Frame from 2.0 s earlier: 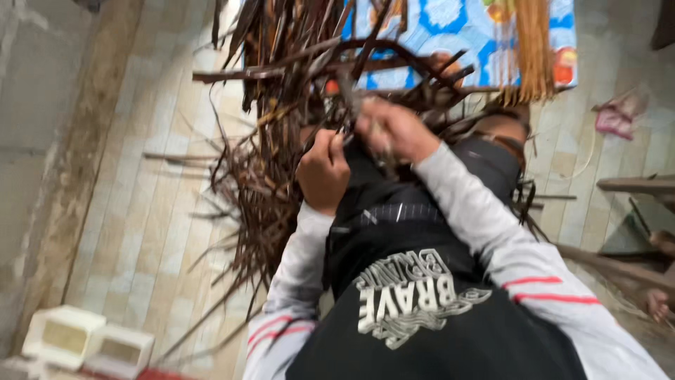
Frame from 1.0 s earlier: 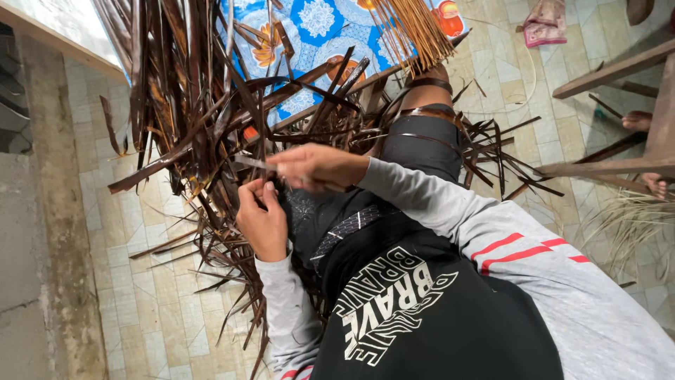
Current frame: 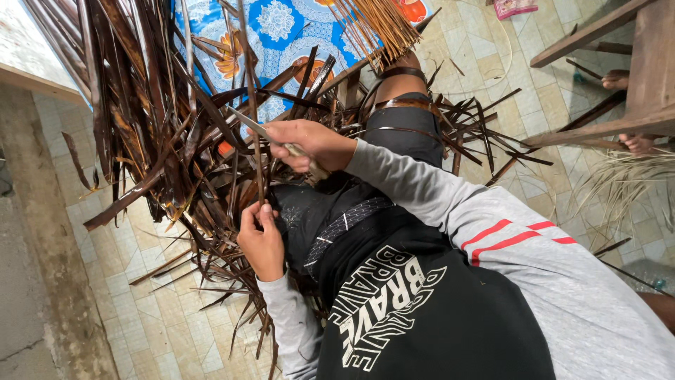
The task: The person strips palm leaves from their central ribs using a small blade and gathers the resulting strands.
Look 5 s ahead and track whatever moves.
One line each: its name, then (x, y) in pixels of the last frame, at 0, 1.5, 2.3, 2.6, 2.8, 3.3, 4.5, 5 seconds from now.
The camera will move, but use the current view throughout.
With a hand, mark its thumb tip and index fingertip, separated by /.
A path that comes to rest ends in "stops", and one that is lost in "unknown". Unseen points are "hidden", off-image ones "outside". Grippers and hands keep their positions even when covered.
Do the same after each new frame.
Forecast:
small knife: (276, 140) (273, 175) (271, 180) (266, 187) (268, 190) (274, 183) (310, 134) (307, 133)
brown palm leaf with thin rib: (254, 116) (235, 141) (243, 131) (237, 149) (236, 154) (246, 140) (288, 121) (288, 122)
left hand: (264, 205)/(265, 202) (275, 191)/(268, 177) (277, 191)/(272, 194) (265, 192)/(263, 189) (266, 191)/(269, 188) (268, 183)/(275, 186) (297, 200)/(289, 186) (287, 205)/(285, 203)
right hand: (264, 134)/(248, 135) (280, 179)/(264, 166) (274, 183)/(263, 172) (274, 192)/(259, 177) (271, 192)/(253, 180) (281, 187)/(263, 175) (293, 123)/(278, 106) (294, 118)/(278, 105)

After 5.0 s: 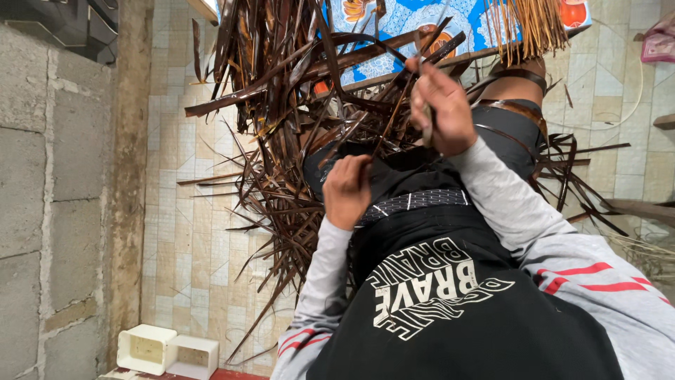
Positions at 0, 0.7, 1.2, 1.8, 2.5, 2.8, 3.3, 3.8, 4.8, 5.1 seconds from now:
small knife: (424, 100) (417, 100) (414, 105) (417, 104) (386, 116) (395, 118) (424, 99) (425, 98) (398, 115) (378, 139)
brown palm leaf with thin rib: (409, 82) (404, 88) (404, 89) (406, 91) (388, 91) (394, 86) (410, 76) (411, 79) (394, 93) (377, 90)
left hand: (369, 164)/(367, 161) (364, 166)/(365, 163) (377, 154)/(379, 153) (379, 160)/(381, 158) (351, 142)/(353, 139) (362, 148)/(362, 143) (359, 154)/(359, 149) (354, 158)/(357, 151) (374, 144)/(379, 144) (370, 138)/(374, 139)
right hand: (419, 80)/(407, 61) (412, 90)/(405, 69) (408, 96)/(400, 75) (413, 93)/(401, 76) (388, 127)/(381, 98) (392, 121)/(383, 101) (420, 92)/(408, 65) (421, 92)/(405, 62) (400, 116)/(384, 90) (382, 146)/(366, 122)

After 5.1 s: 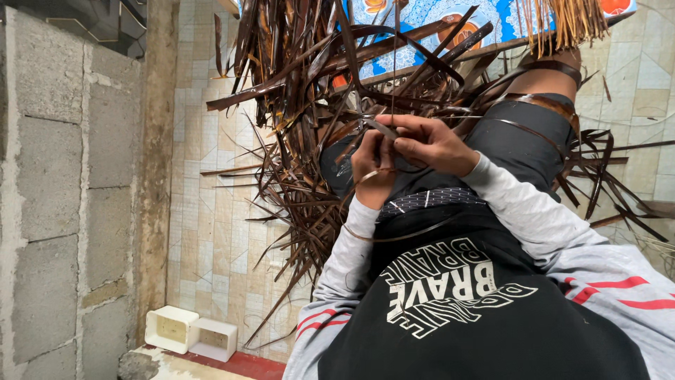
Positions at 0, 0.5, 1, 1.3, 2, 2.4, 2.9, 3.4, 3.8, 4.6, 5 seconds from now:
small knife: (394, 135) (408, 115) (413, 119) (405, 123) (438, 99) (399, 127) (410, 119) (431, 101) (423, 112) (428, 103) (430, 101)
brown palm leaf with thin rib: (394, 84) (405, 90) (409, 92) (407, 93) (428, 86) (415, 91) (419, 97) (425, 97) stops
left hand: (387, 134)/(390, 134) (399, 143)/(397, 143) (400, 144)/(399, 144) (397, 143)/(395, 141) (393, 158)/(390, 144) (390, 139)/(394, 132) (384, 149)/(390, 141) (393, 147)/(395, 132) (394, 147)/(398, 137) (383, 157)/(387, 148) (375, 160)/(381, 148)
right hand: (398, 142)/(382, 117) (412, 118)/(397, 109) (414, 115)/(400, 102) (408, 127)/(396, 107) (435, 93)/(420, 79) (403, 134)/(394, 121) (411, 124)/(403, 103) (431, 105)/(419, 90) (424, 115)/(415, 98) (427, 104)/(415, 92) (431, 103)/(419, 88)

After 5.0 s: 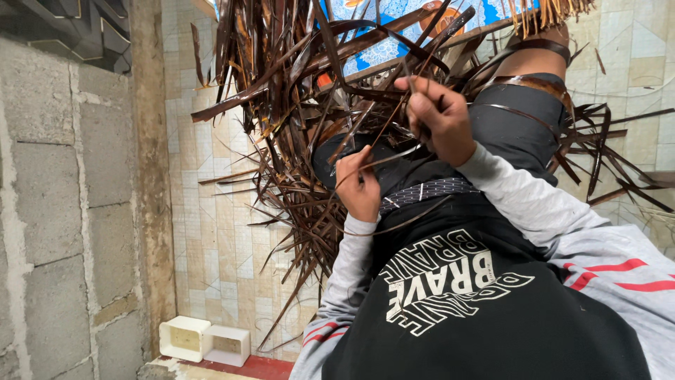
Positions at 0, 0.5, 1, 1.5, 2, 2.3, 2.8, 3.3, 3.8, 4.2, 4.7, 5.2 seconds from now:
small knife: (413, 93) (403, 109) (406, 108) (403, 108) (412, 102) (399, 115) (399, 118) (399, 117) (418, 97) (442, 75) (462, 60) (422, 89)
brown palm leaf with thin rib: (407, 93) (403, 96) (403, 95) (403, 96) (402, 95) (403, 94) (408, 98) (402, 99) (397, 93) (397, 76) (414, 74) (405, 78)
left hand: (364, 157)/(368, 145) (377, 141)/(380, 132) (370, 149)/(376, 140) (382, 134)/(385, 125) (371, 145)/(372, 133) (378, 138)/(380, 127) (378, 148)/(379, 137) (377, 150)/(378, 139) (368, 151)/(368, 140) (361, 146)/(362, 137) (362, 145)/(364, 136) (367, 141)/(373, 134)
right hand: (414, 95)/(401, 81) (403, 113)/(394, 102) (406, 108)/(396, 93) (403, 112)/(391, 102) (412, 102)/(399, 87) (394, 118)/(385, 101) (400, 123)/(384, 110) (397, 124)/(384, 108) (414, 97)/(394, 73) (439, 62)/(424, 37) (462, 52)/(438, 35) (425, 88)/(405, 75)

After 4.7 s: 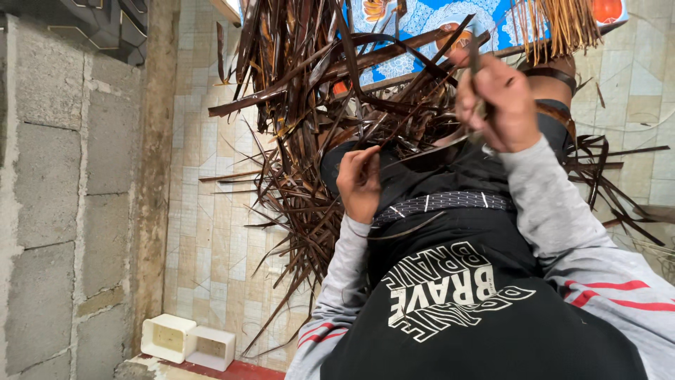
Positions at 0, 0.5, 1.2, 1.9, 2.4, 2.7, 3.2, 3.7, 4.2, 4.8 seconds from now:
small knife: (478, 80) (437, 104) (406, 134) (416, 124) (429, 117) (423, 120) (425, 124) (419, 132) (400, 149) (407, 155)
brown palm leaf with thin rib: (430, 90) (421, 92) (421, 97) (420, 98) (421, 105) (422, 101) (420, 99) (424, 105) (421, 112) (411, 99)
left hand: (373, 153)/(376, 145) (378, 149)/(385, 143) (382, 143)/(386, 133) (380, 143)/(382, 135) (374, 146)/(378, 141) (377, 145)/(380, 142) (384, 145)/(393, 138) (385, 145)/(390, 134) (388, 147)/(394, 148) (405, 114)/(416, 111)
right hand: (478, 72)/(456, 55) (440, 103)/(422, 89) (412, 134)/(394, 121) (423, 124)/(408, 117) (437, 115)/(424, 104) (429, 120)/(414, 103) (429, 119)/(412, 97) (423, 128)/(403, 111) (403, 145)/(385, 134) (412, 148)/(406, 156)

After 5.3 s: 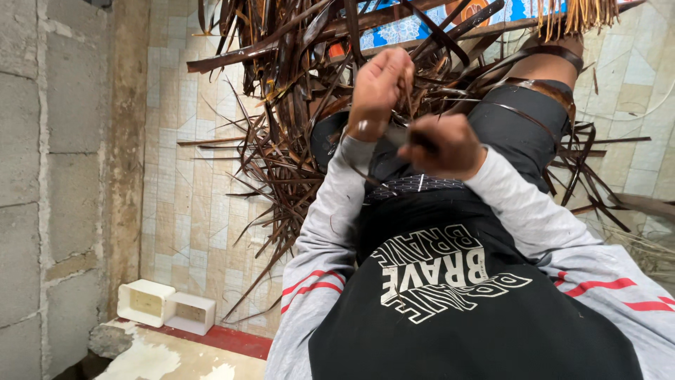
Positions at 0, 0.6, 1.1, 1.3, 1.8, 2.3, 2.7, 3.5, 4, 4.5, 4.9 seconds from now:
small knife: (408, 139) (426, 101) (401, 165) (428, 97) (421, 100) (419, 102) (433, 110) (551, 28) (442, 89) (414, 93) (423, 87)
brown palm leaf with thin rib: (405, 63) (415, 64) (401, 57) (408, 57) (406, 61) (401, 63) (392, 56) hidden hidden hidden hidden
left hand: (401, 53)/(409, 66) (414, 82)/(423, 85) (401, 64)/(408, 75) (407, 75)/(415, 84) (402, 78)/(411, 86) (403, 75)/(394, 93) (399, 68)/(389, 88) (305, 57)/(280, 22) (322, 77)/(320, 64) (350, 89)/(319, 66) (336, 83)/(323, 53)
right hand: (405, 145)/(409, 134) (437, 92)/(431, 97) (402, 160)/(401, 164) (436, 93)/(432, 99) (430, 93)/(426, 99) (429, 96)/(425, 99) (420, 134)/(425, 95) (514, 25)/outside (446, 108)/(430, 48) (411, 103)/(403, 70) (423, 97)/(419, 59)

